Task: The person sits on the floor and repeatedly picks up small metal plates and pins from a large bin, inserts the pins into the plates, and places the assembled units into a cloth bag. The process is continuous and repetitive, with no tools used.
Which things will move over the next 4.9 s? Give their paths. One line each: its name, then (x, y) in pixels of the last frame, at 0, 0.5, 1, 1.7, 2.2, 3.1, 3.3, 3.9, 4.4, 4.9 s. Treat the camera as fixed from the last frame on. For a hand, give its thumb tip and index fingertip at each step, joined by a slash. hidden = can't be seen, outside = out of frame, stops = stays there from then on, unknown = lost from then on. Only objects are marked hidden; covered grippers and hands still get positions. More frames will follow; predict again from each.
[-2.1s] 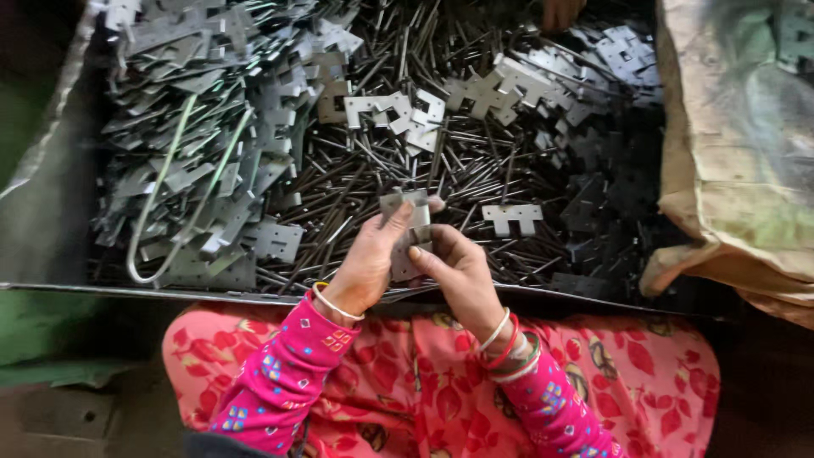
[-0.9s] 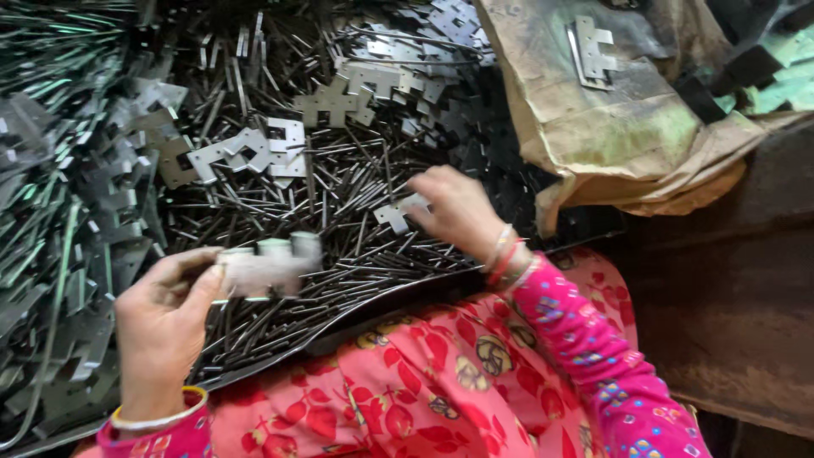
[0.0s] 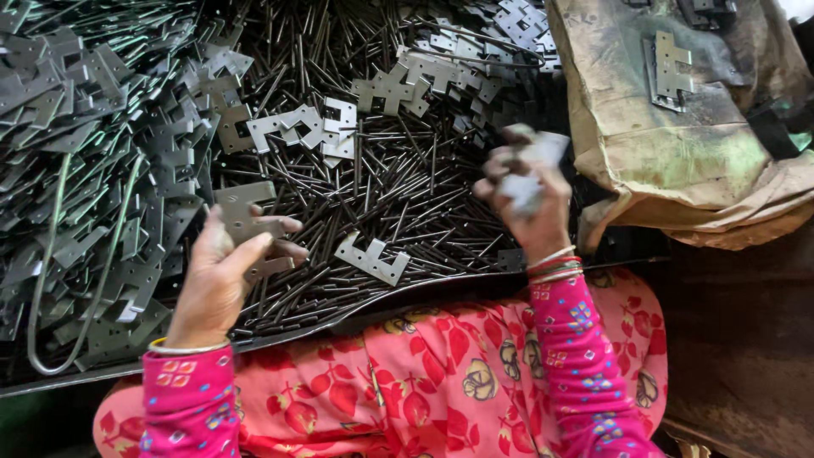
notched steel hinge plate: (252, 229) (259, 234) (284, 229) (346, 226) (664, 43) (675, 69) stops
notched steel hinge plate: (532, 172) (396, 216) (437, 197) (359, 231) (677, 44) (687, 70) stops
notched steel hinge plate: (373, 261) (373, 261) (373, 261) (373, 261) (404, 264) (173, 213) (259, 201) (235, 216) (293, 241) (316, 257)
notched steel hinge plate: hidden hidden hidden hidden hidden hidden (486, 189) (445, 204) (397, 218) (339, 260)
left hand: (260, 236)/(257, 209) (267, 229)/(268, 214) (273, 217)/(289, 209) (349, 235)/(345, 204) (373, 285)/(383, 249) (155, 192)/(182, 198) (276, 208)/(282, 206) (272, 236)/(268, 229) (307, 222)/(326, 210) (308, 219)/(348, 210)
right hand: (526, 162)/(507, 133) (407, 215)/(394, 209) (425, 192)/(410, 171) (369, 237)/(359, 224) (681, 54)/(695, 37) (516, 200)/(507, 175) (484, 195)/(488, 179) (444, 216)/(447, 197) (391, 195)/(391, 188) (351, 242)/(349, 224)

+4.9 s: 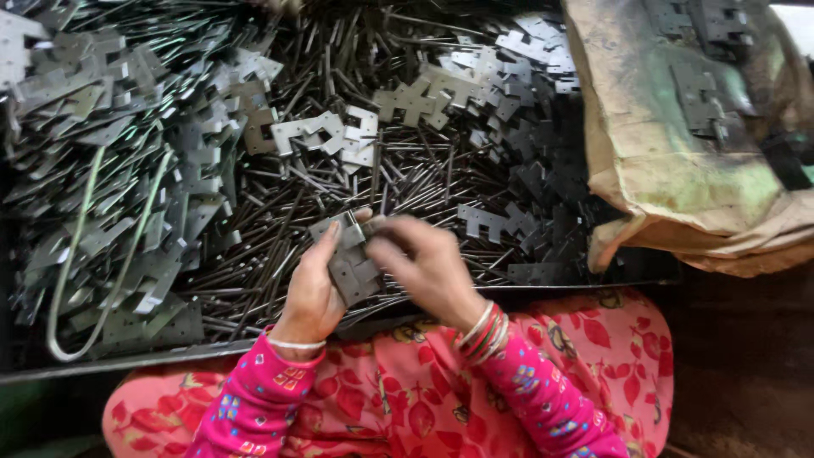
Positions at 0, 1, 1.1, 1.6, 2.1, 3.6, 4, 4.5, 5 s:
U-shaped bent metal rod: (108, 254) (108, 254) (108, 254) (52, 235) outside (54, 273) (151, 339) (211, 276) (472, 164)
left hand: (330, 224)/(368, 217) (369, 233)/(369, 224) (307, 210)/(295, 202) (113, 227)/(58, 229) (215, 212)/(235, 204) outside outside (4, 295)/(51, 271) (387, 195)/(391, 172)
right hand: (371, 248)/(369, 230) (561, 218)/(577, 204) (482, 247)/(491, 234) (416, 253)/(420, 246) (252, 287)/(239, 198) (223, 232)/(178, 197) (327, 260)/(292, 225) (332, 259)/(317, 240) (494, 216)/(495, 219)

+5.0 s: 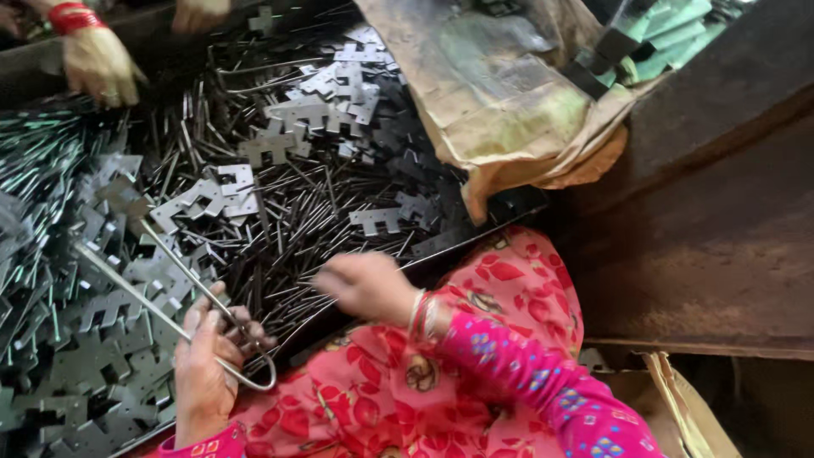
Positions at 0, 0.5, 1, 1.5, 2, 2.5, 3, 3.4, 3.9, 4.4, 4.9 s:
U-shaped bent metal rod: (178, 303) (371, 187) (349, 222) (395, 215) (330, 253) (411, 220) (298, 252) (416, 226) (307, 284) (211, 302) (63, 390)
left hand: (216, 311)/(222, 285) (373, 207)/(358, 169) (328, 241)/(337, 214) (383, 227)/(393, 198) (304, 273)/(320, 230) (405, 229)/(413, 213) (259, 288)/(284, 236) (413, 228)/(422, 215) (282, 292)/(300, 257) (229, 300)/(203, 280) (114, 392)/(43, 412)
right hand: (317, 286)/(327, 284) (375, 267)/(387, 272) (373, 281)/(383, 284) (371, 288)/(387, 287) (378, 289)/(391, 291) (363, 304)/(380, 300) (375, 296)/(387, 295) (366, 304)/(377, 290) (375, 303)/(387, 300) (374, 300)/(385, 303) (357, 299)/(373, 281)

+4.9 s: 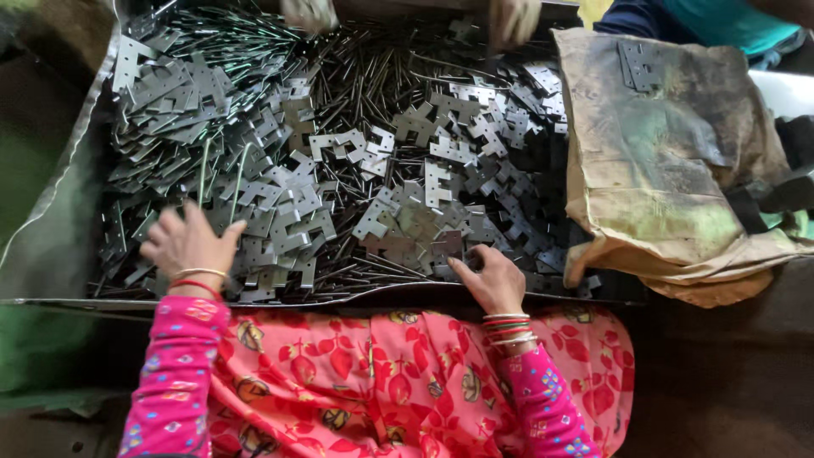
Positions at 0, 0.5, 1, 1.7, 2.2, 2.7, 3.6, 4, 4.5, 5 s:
U-shaped bent metal rod: (219, 197) (218, 215) stops
notched steel hinge plate: hidden (283, 180) (307, 205) (341, 240) (356, 248) (351, 252) (359, 268) (406, 257) (610, 156) (667, 151)
notched steel hinge plate: (448, 248) (460, 226) (468, 225) (449, 226) (361, 246) (360, 247) (367, 264) (416, 255) (621, 156) (676, 153)
notched steel hinge plate: hidden hidden hidden hidden hidden hidden hidden hidden (295, 225) (269, 258)
left hand: (242, 221)/(195, 205) (292, 177)/(284, 176) (397, 257)/(401, 254) (345, 217)/(360, 215) (317, 222)/(379, 227) (303, 235)/(373, 227) (326, 233)/(373, 231) (366, 245)/(362, 234) (272, 216)/(272, 216) (238, 222)/(260, 225)
right hand: (452, 260)/(471, 252) (469, 241)/(474, 236) (478, 235)/(478, 234) (454, 230)/(454, 231) (359, 261)/(371, 247) (356, 281)/(365, 264) (391, 255)/(392, 246) (421, 267)/(415, 260) (612, 175)/(619, 168) (559, 180)/(568, 176)

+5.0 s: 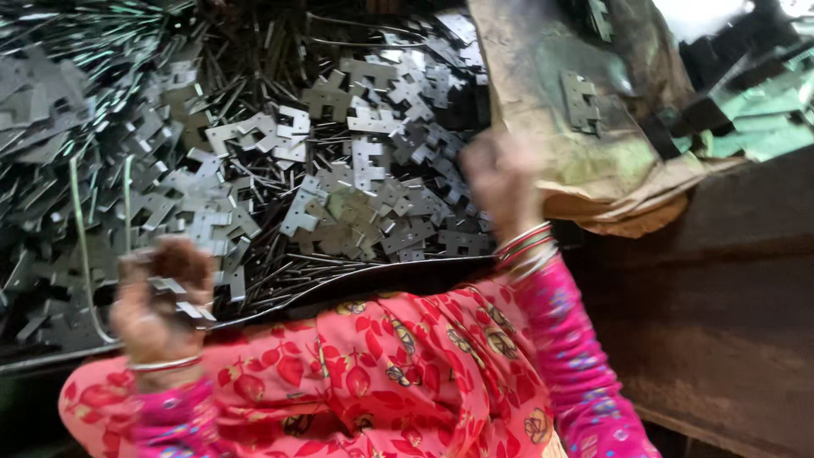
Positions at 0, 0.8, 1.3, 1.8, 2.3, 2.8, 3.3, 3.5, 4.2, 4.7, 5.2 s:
notched steel hinge plate: (172, 295) (282, 258) (255, 261) (234, 274) (253, 294) (327, 260) (491, 144) (594, 96) (571, 107) (571, 107) hidden
notched steel hinge plate: hidden (365, 211) (373, 236) (336, 230) (265, 294) (338, 255) (500, 143) (605, 96) (580, 108) (580, 108) hidden
notched steel hinge plate: hidden hidden hidden hidden hidden hidden (123, 243) (86, 298) (257, 268) hidden hidden
notched steel hinge plate: hidden hidden hidden hidden hidden hidden hidden hidden hidden (418, 190) (391, 221)
left hand: (118, 261)/(150, 259) (278, 261)/(279, 264) (274, 265)/(273, 263) (249, 241)/(268, 240) (238, 252)/(280, 237) (239, 263)/(190, 254) (103, 261)/(89, 236) (40, 281)/(81, 266) (275, 264)/(264, 263) (300, 272)/(298, 264) (329, 267)/(328, 251)
right hand: (477, 151)/(486, 145) (389, 209)/(396, 212) (367, 247)/(388, 230) (360, 226)/(364, 228) (306, 278)/(312, 259) (351, 261)/(348, 250) (496, 168)/(503, 158) (588, 96)/(600, 91) (340, 249)/(346, 230) (455, 192)/(438, 195) (390, 229)/(398, 207)

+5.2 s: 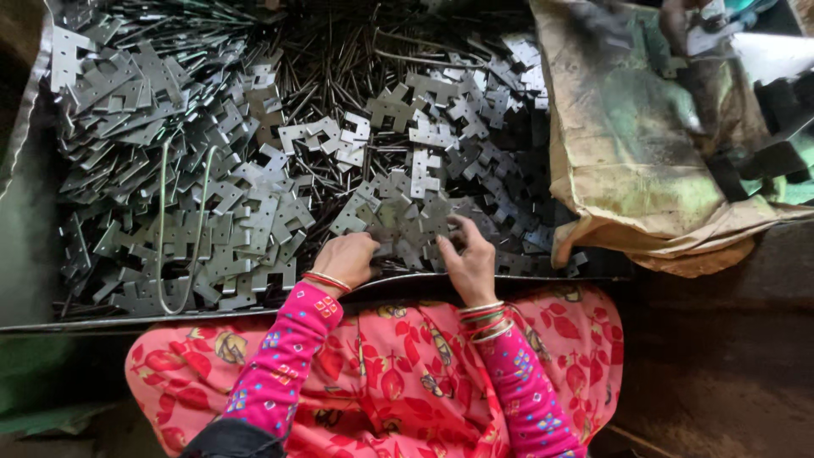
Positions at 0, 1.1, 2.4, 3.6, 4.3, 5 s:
notched steel hinge plate: hidden (330, 261) (666, 126) (651, 124) (651, 124) hidden
notched steel hinge plate: (443, 226) (342, 263) (678, 128) (661, 124) (661, 124) hidden
notched steel hinge plate: hidden hidden (222, 239) (371, 247) (306, 253) (343, 265)
notched steel hinge plate: hidden hidden hidden (416, 206) (385, 218) (357, 268)
left hand: (376, 264)/(377, 249) (319, 230)/(355, 225) (168, 211)/(230, 206) (365, 261)/(364, 251) (312, 223)/(329, 226) (333, 230)/(365, 235)
right hand: (440, 235)/(450, 215) (380, 261)/(384, 241) (641, 128)/(688, 117) (416, 217)/(421, 206) (422, 215)/(422, 208) (381, 259)/(383, 232)

